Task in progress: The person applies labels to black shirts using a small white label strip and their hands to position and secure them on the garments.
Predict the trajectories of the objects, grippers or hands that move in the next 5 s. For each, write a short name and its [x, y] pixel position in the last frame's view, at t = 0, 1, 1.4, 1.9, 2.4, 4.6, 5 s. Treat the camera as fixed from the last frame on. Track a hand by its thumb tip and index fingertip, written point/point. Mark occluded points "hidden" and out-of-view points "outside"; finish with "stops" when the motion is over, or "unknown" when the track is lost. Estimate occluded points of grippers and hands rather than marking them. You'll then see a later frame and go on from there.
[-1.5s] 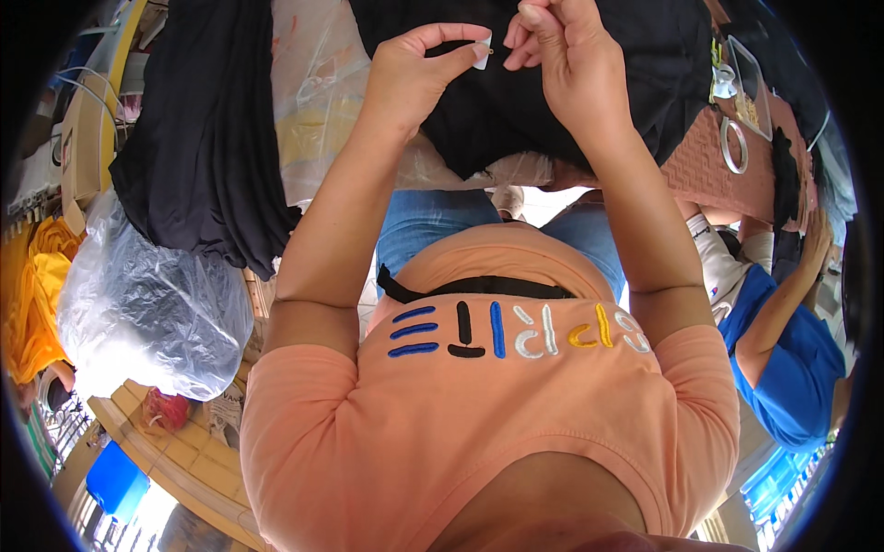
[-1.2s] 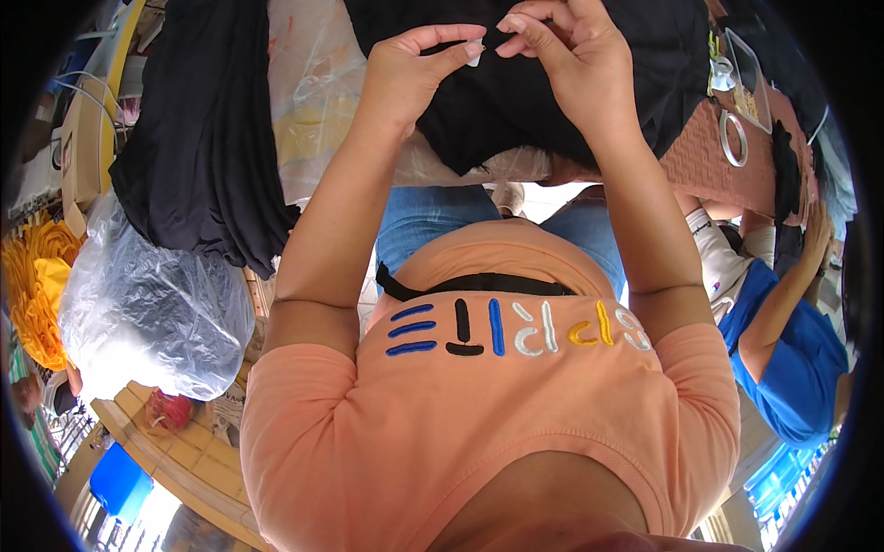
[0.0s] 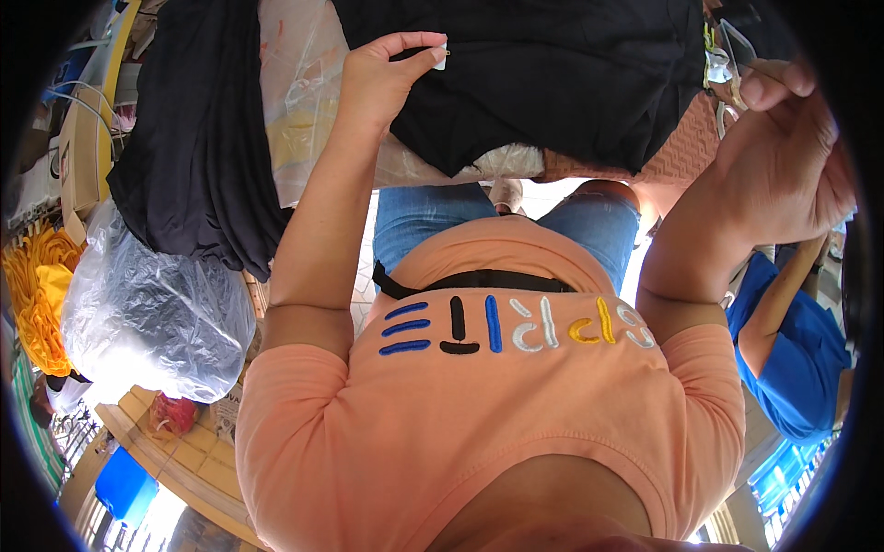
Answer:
small white label strip: [439, 55] [465, 74] [466, 76] [467, 77] [465, 78] [458, 69] [455, 59]
left hand: [445, 54]/[441, 42] [463, 73]/[464, 57] [465, 79]/[467, 59] [464, 80]/[467, 59] [462, 81]/[465, 60] [462, 71]/[457, 55] [460, 63]/[458, 49]

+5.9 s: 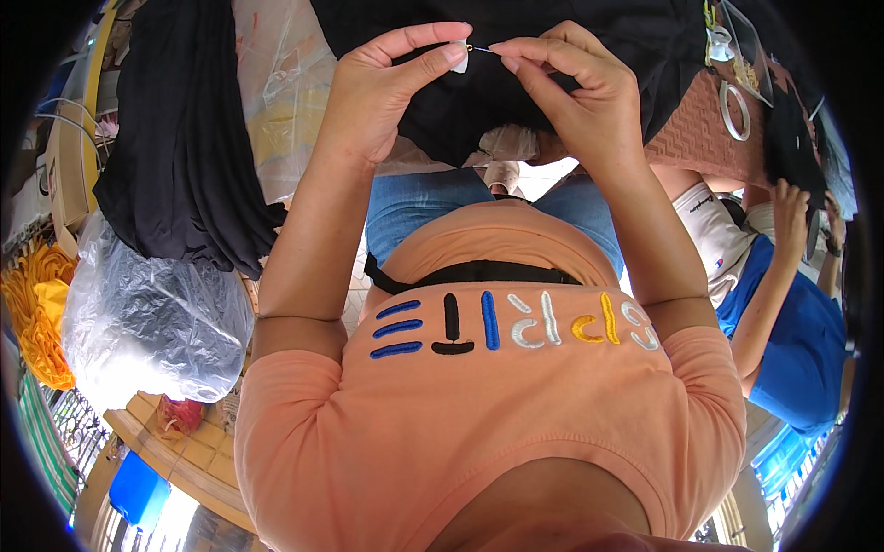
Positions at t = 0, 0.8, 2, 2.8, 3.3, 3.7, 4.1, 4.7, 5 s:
small white label strip: hidden [464, 52] [446, 41] [465, 53] [466, 54] [470, 57] [463, 39] [442, 36] [464, 38]
sewing needle with thread: [481, 48] [475, 44] hidden [486, 48] [489, 49] [484, 51] [495, 46] [509, 39] [518, 35]
right hand: [516, 64]/[499, 47] [485, 51]/[478, 32] unknown

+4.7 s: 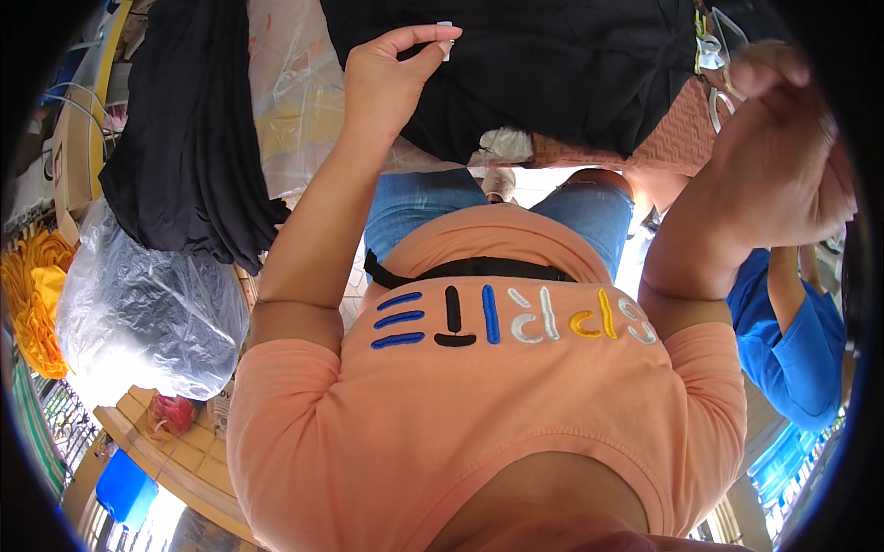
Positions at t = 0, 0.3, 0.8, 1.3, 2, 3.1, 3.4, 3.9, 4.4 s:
small white label strip: [445, 43] [465, 44] [467, 47] [467, 49] outside [484, 9] [478, 14] [485, 35] [458, 4]
sewing needle with thread: [506, 44] [515, 40] [492, 52] [488, 53] hidden hidden hidden hidden hidden
black shirt with neck tag: [518, 72] [518, 72] [518, 72] [518, 72] [518, 72] [544, 51] [544, 48] [545, 58] [547, 57]
left hand: [447, 47]/[452, 32] [471, 57]/[473, 32] [475, 63]/[476, 32] [475, 65]/[475, 34] [485, 12]/outside [492, 40]/outside [480, 21]/outside [487, 40]/[482, 12] [459, 7]/outside

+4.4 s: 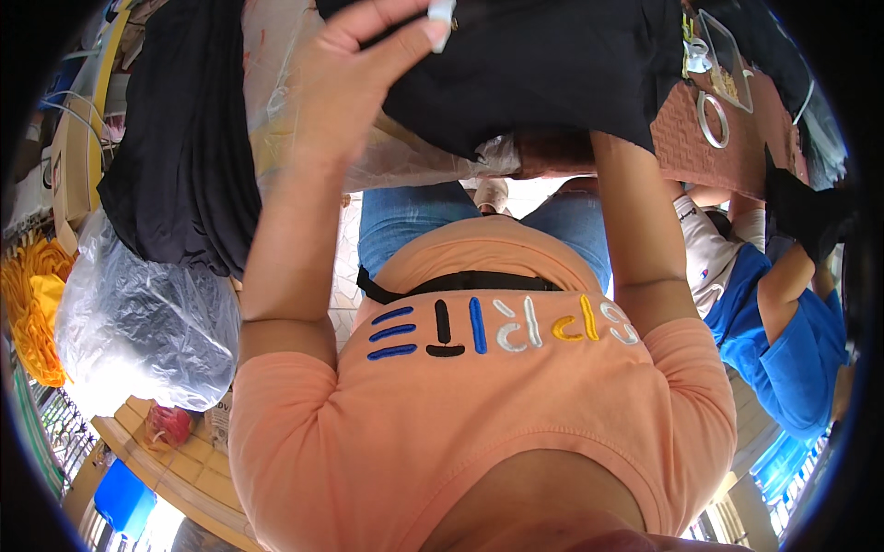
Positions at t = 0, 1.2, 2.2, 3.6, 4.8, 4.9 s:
black shirt with neck tag: [532, 69] [512, 61] [537, 72] [543, 84] stops
left hand: [441, 25]/[438, 6] [462, 69]/[470, 34] [500, 80]/[501, 62] [491, 73]/[491, 61] [504, 92]/[506, 74] [506, 92]/[508, 74]
right hand: [516, 13]/outside [572, 83]/[552, 67] [510, 105]/[514, 91] [742, 113]/[735, 99] [533, 118]/[524, 99] [532, 119]/[524, 99]

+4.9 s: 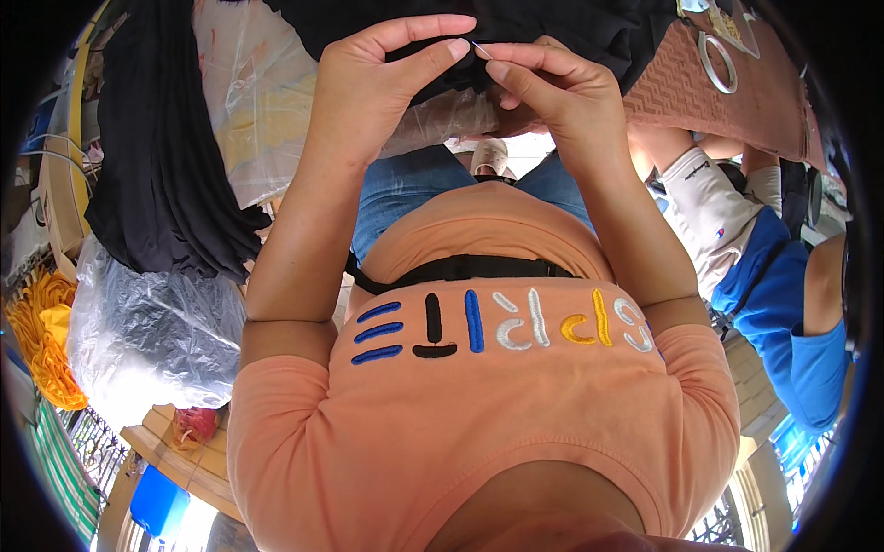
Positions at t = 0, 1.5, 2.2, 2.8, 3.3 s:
sewing needle with thread: [479, 48] [468, 46] [486, 59] [458, 35] [434, 18]
black shirt with neck tag: [504, 22] [499, 21] [474, 13] [458, 22] [499, 16]
left hand: [458, 45]/[461, 25] [461, 61]/[460, 33] [484, 56]/[474, 22] [486, 54]/[480, 16] [412, 6]/outside
right hand: [496, 70]/[484, 50] [476, 73]/[473, 64] [512, 41]/[505, 26] [502, 41]/[496, 31] [532, 172]/[532, 157]

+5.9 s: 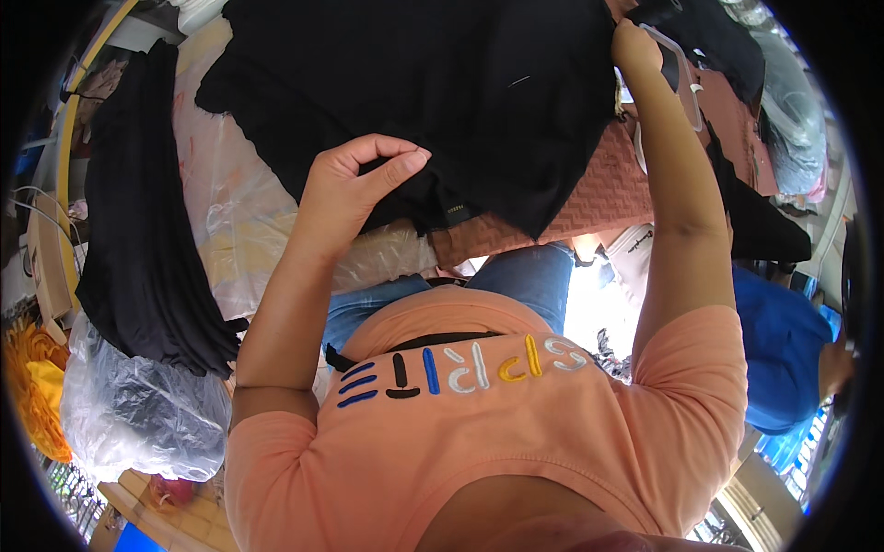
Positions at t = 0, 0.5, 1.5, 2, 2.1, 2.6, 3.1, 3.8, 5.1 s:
sewing needle with thread: [519, 80] [519, 80] [519, 80] [519, 80] hidden hidden hidden hidden [455, 173]
small thread snips: hidden [733, 93] [475, 195] [660, 62] [666, 60] hidden hidden hidden hidden
left hand: [420, 160]/[422, 153] [416, 172]/[422, 159] [444, 190]/[453, 181] [292, 132]/[289, 123] [299, 131]/[297, 124] [391, 185]/[416, 184] [437, 192]/[442, 138] [428, 185]/[432, 164] [445, 201]/[442, 178]
right hand: [625, 33]/[630, 31] [721, 80]/[699, 61] [484, 213]/[486, 190] [660, 61]/[665, 54] [662, 60]/[673, 56] [539, 204]/[499, 212] [569, 92]/[559, 89] [484, 200]/[481, 176] [476, 188]/[470, 172]

